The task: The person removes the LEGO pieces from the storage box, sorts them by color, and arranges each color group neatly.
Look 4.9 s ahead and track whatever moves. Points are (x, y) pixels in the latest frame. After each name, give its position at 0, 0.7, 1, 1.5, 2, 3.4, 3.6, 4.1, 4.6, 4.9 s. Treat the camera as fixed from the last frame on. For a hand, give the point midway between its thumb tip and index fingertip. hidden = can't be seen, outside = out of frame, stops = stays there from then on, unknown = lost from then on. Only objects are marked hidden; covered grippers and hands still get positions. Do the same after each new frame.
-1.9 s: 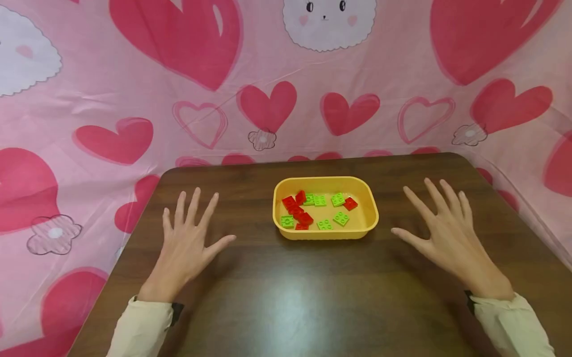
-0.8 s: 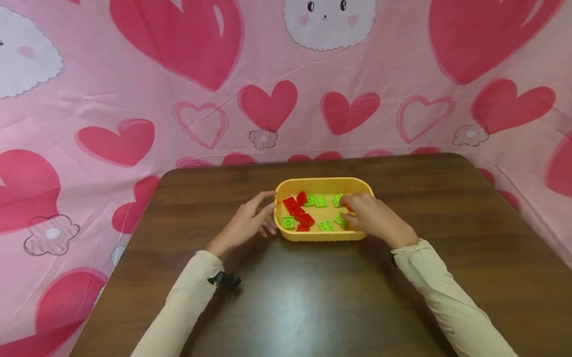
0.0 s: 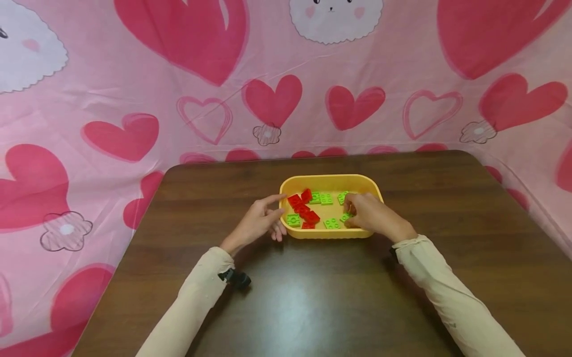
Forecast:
green square LEGO brick: (345, 218) (347, 219) (345, 214) (341, 206) (317, 213) (290, 249) stops
left hand: (287, 206) (288, 205) (288, 205) (285, 203) (281, 196) (283, 197) stops
right hand: (345, 219) (347, 221) (345, 216) (340, 210) (316, 220) (290, 253) (293, 240) (312, 211) (324, 209) (326, 218)

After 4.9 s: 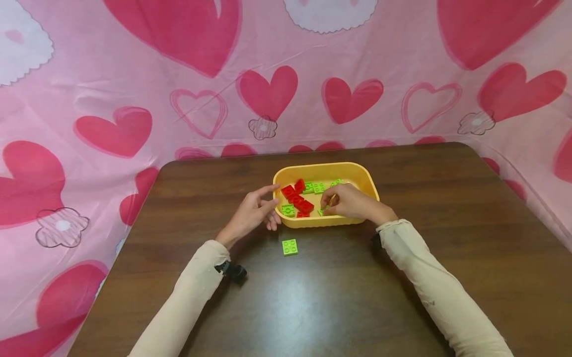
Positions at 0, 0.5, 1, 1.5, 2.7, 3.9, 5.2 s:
green square LEGO brick: (322, 211) (330, 208) (332, 206) (332, 208) (331, 203) (304, 242) (302, 244)
right hand: (323, 213) (331, 210) (332, 208) (333, 211) (331, 206) (304, 243) (302, 246)

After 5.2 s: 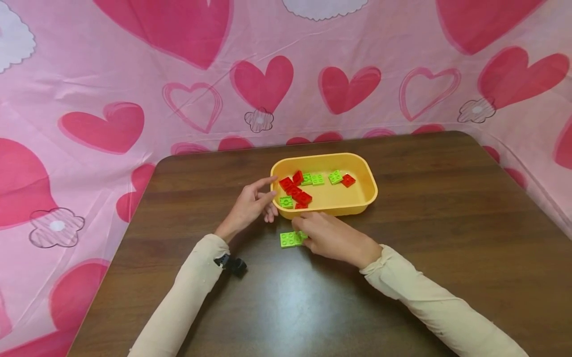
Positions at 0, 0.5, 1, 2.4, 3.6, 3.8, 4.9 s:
green square LEGO brick: (335, 177) (335, 177) (335, 177) (332, 188) (325, 183) (324, 181) (307, 225)
right hand: (300, 240) (305, 209) (324, 185) (333, 192) (326, 186) (325, 186) (310, 234)

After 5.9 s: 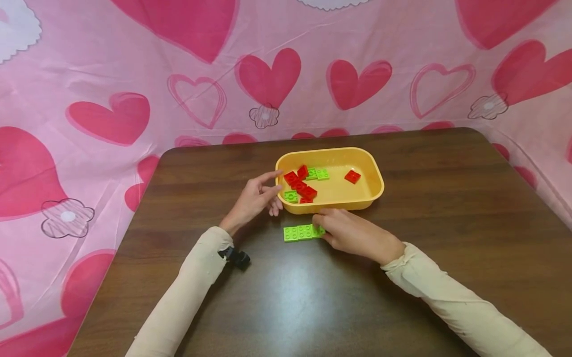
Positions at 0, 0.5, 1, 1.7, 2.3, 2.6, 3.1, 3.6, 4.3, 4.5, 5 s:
green square LEGO brick: (323, 174) (323, 174) (323, 174) (323, 174) (324, 175) (324, 180) (328, 184) (325, 184) (321, 188) (320, 195) (325, 214)
right hand: (319, 236) (318, 225) (327, 204) (327, 179) (321, 179) (322, 182) (325, 187) (323, 187) (319, 193) (318, 199) (323, 221)

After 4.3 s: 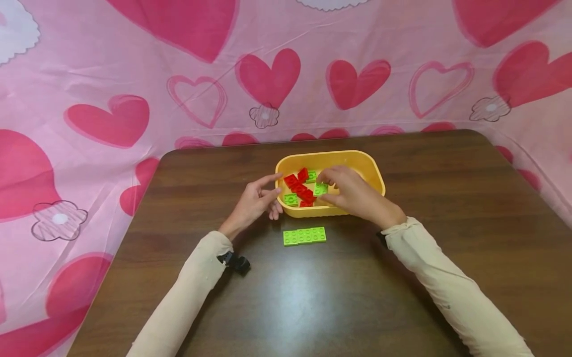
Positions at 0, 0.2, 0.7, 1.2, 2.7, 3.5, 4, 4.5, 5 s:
green square LEGO brick: (321, 188) (319, 196) (324, 215) (334, 230) stops
right hand: (318, 194) (318, 200) (322, 222) (333, 237) (340, 208) (316, 175) (314, 186) (309, 181) (314, 176)

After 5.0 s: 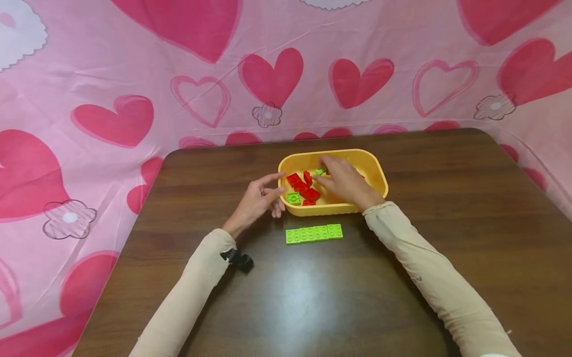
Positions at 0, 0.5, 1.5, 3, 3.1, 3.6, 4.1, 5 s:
green square LEGO brick: (319, 174) (322, 167) (341, 205) (349, 230) stops
right hand: (316, 174) (322, 171) (342, 209) (349, 232) (351, 232) (351, 234) (351, 228) (314, 196)

